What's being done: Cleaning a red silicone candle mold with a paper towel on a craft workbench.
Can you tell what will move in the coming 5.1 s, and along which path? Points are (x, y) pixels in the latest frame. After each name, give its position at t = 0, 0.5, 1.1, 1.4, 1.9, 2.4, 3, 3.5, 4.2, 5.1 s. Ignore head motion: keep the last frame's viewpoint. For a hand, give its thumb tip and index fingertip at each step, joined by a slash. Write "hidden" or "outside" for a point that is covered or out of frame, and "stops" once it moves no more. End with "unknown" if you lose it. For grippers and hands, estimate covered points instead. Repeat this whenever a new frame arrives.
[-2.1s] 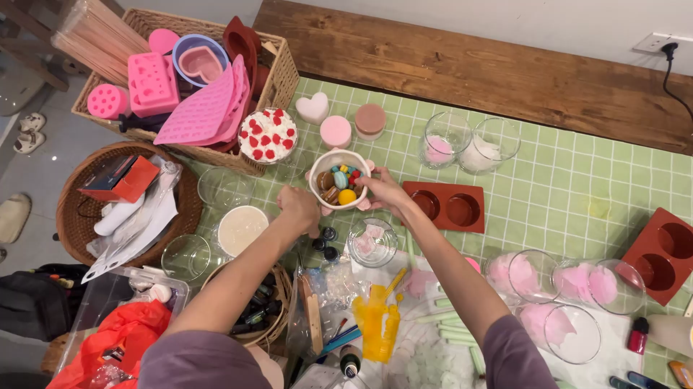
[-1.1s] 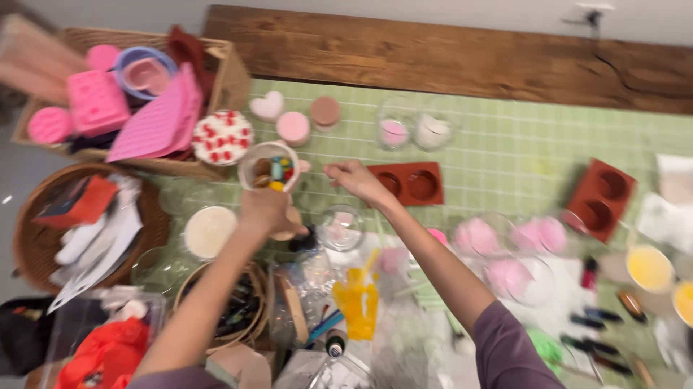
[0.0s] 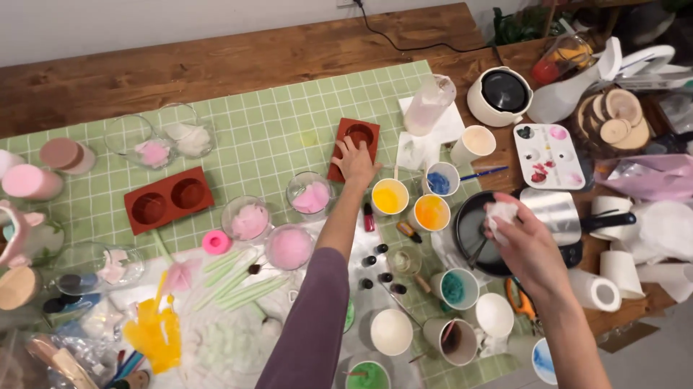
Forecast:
red two-cavity silicone mold: (355, 147) (348, 127) outside outside outside outside outside outside outside outside
crumpled white paper towel: (500, 219) (503, 234) outside outside outside outside outside outside outside outside
left hand: (379, 167)/(362, 144) (334, 116)/(342, 109) outside outside outside outside outside outside outside outside
right hand: (498, 222)/(497, 197) (510, 236)/(493, 225) outside outside outside outside outside outside outside outside

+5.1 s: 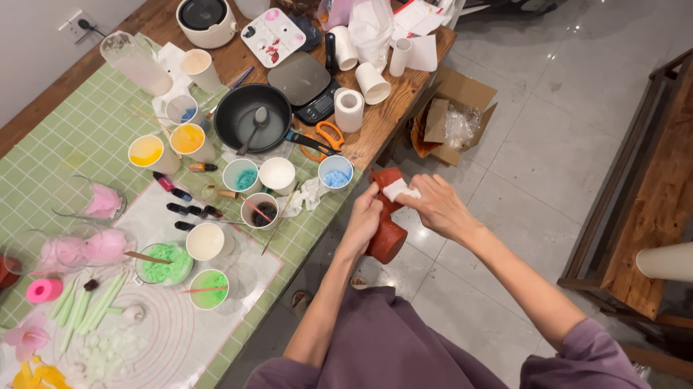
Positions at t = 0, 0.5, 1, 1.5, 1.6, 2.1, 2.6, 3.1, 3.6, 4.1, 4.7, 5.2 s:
red two-cavity silicone mold: (387, 216) (390, 220) (382, 215) (383, 217) (382, 216) (378, 215) (384, 214) (382, 219) (385, 219) (386, 230) (383, 220) (383, 205)
crumpled white paper towel: (400, 190) (397, 184) (399, 191) (402, 178) (392, 187) (403, 192) (430, 173) (393, 195) (409, 189) (397, 203) (392, 199) (421, 194)
left hand: (380, 205)/(393, 179) (381, 209)/(395, 190) (373, 202)/(388, 181) (375, 206)/(389, 186) (374, 205)/(389, 185) (372, 205)/(383, 182) (373, 214)/(385, 190) (377, 191)/(386, 195) (372, 199)/(379, 209) (376, 197)/(389, 197) (372, 193)/(387, 204) (369, 181)/(380, 200)
right hand: (420, 204)/(395, 199) (411, 199)/(393, 184) (410, 204)/(393, 192) (413, 194)/(397, 183) (406, 203)/(389, 193) (417, 203)/(400, 200) (438, 182)/(425, 172) (404, 211)/(390, 201) (415, 197)/(400, 192) (409, 216)/(392, 208) (410, 203)/(402, 198) (409, 204)/(420, 196)

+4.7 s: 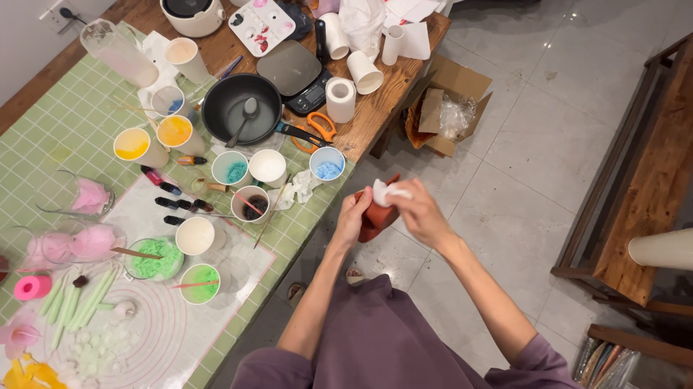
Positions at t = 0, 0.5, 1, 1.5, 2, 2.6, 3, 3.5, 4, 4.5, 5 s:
red two-cavity silicone mold: (376, 214) (376, 199) (377, 183) (374, 190) (375, 197) (377, 195) (390, 188) (384, 186) (383, 192) (385, 185) (378, 183)
crumpled white paper towel: (386, 193) (414, 188) (418, 165) (396, 180) (386, 189) (401, 174) (415, 182) (399, 184) (401, 187) (412, 181) (410, 179)
left hand: (365, 187)/(381, 198) (362, 175)/(373, 194) (367, 167)/(378, 180) (366, 173)/(378, 187) (366, 170)/(381, 187) (354, 178)/(373, 187) (375, 187)/(381, 183) (372, 182)/(384, 185) (369, 188)/(383, 194) (375, 183)/(378, 195) (355, 180)/(370, 179)
right hand: (404, 197)/(395, 192) (403, 198)/(413, 190) (422, 180)/(418, 175) (417, 185)/(403, 180) (397, 192)/(388, 188) (414, 185)/(402, 181) (415, 178)/(406, 172) (416, 192)/(404, 189) (422, 195)/(404, 189) (427, 187)/(404, 183) (421, 187)/(405, 183)

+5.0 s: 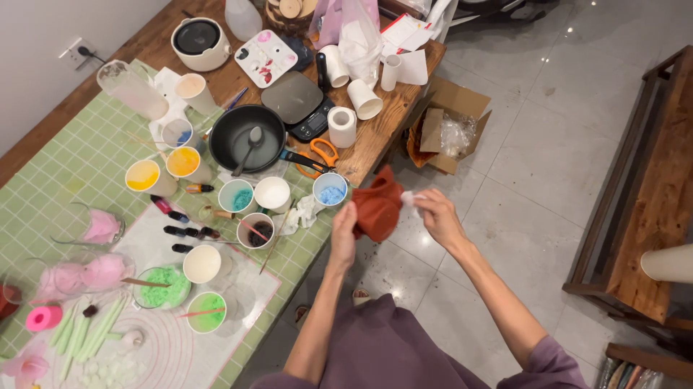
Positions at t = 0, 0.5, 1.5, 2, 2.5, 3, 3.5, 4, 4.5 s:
red two-cavity silicone mold: (378, 205) (366, 210) (381, 192) (373, 200) (368, 205) (364, 213) (371, 222) (370, 226) (354, 222)
crumpled white paper towel: (409, 200) (396, 210) (393, 198) (389, 210) (391, 210) (410, 206) (396, 190) (380, 194) (367, 204)
left hand: (355, 202)/(370, 201) (346, 201)/(357, 193) (364, 190)/(369, 176) (358, 196)/(365, 182) (357, 200)/(364, 187) (340, 205)/(349, 189) (351, 215)/(358, 199) (355, 220)/(360, 206) (342, 217)/(346, 202)
right hand: (421, 207)/(405, 204) (404, 215)/(398, 211) (402, 214)/(395, 202) (404, 225)/(388, 211) (405, 218)/(391, 207) (414, 220)/(410, 187) (402, 197)/(403, 191) (384, 197)/(393, 201) (369, 208)/(371, 209)

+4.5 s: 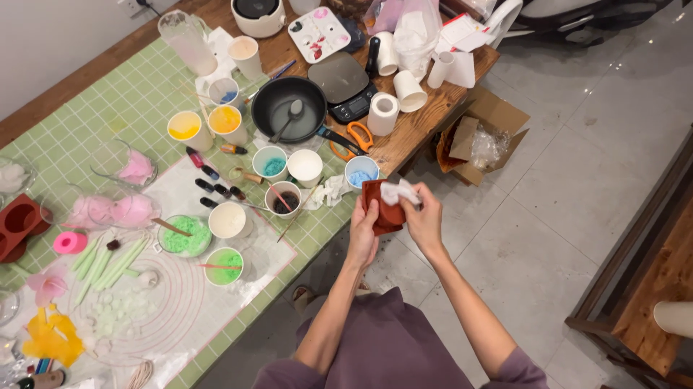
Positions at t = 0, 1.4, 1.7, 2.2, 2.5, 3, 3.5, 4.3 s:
red two-cavity silicone mold: (383, 207) (394, 200) (403, 186) (393, 189) (393, 187) (388, 185) (393, 183) (382, 192)
crumpled white paper towel: (398, 192) (431, 199) (407, 212) (422, 193) (398, 208) (406, 200) (395, 229) (414, 208)
left hand: (373, 200)/(378, 187) (395, 209)/(397, 198) (396, 207)/(400, 199) (383, 199)/(387, 204) (382, 198)/(391, 206) (384, 200)/(392, 217) (381, 194)/(396, 205) (402, 212)/(412, 211)
right hand: (400, 197)/(402, 198) (432, 200)/(427, 189) (399, 216)/(403, 209) (420, 195)/(424, 186) (399, 210)/(393, 195) (406, 201)/(402, 190) (409, 236)/(394, 226) (405, 207)/(408, 200)

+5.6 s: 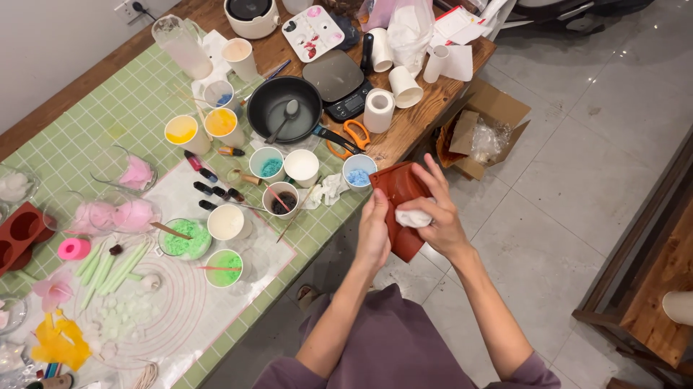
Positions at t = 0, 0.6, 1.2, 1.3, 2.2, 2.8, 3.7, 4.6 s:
red two-cavity silicone mold: (403, 205) (401, 220) (399, 204) (403, 212) (403, 216) (389, 193) (408, 205) (394, 205)
crumpled white paper towel: (413, 217) (415, 187) (413, 192) (417, 186) (409, 196) (412, 186) (431, 180) (417, 211)
left hand: (376, 188)/(395, 178) (390, 198)/(399, 195) (399, 201)/(409, 199) (403, 205)/(410, 203) (399, 199)/(408, 202) (401, 199)/(402, 196) (400, 190)/(413, 190) (387, 188)/(403, 191)
right hand: (400, 217)/(401, 208) (411, 181)/(413, 178) (404, 191)/(408, 185) (413, 186)/(417, 180) (407, 192)/(403, 173) (416, 178)/(404, 174) (434, 172)/(424, 174) (408, 211)/(413, 208)

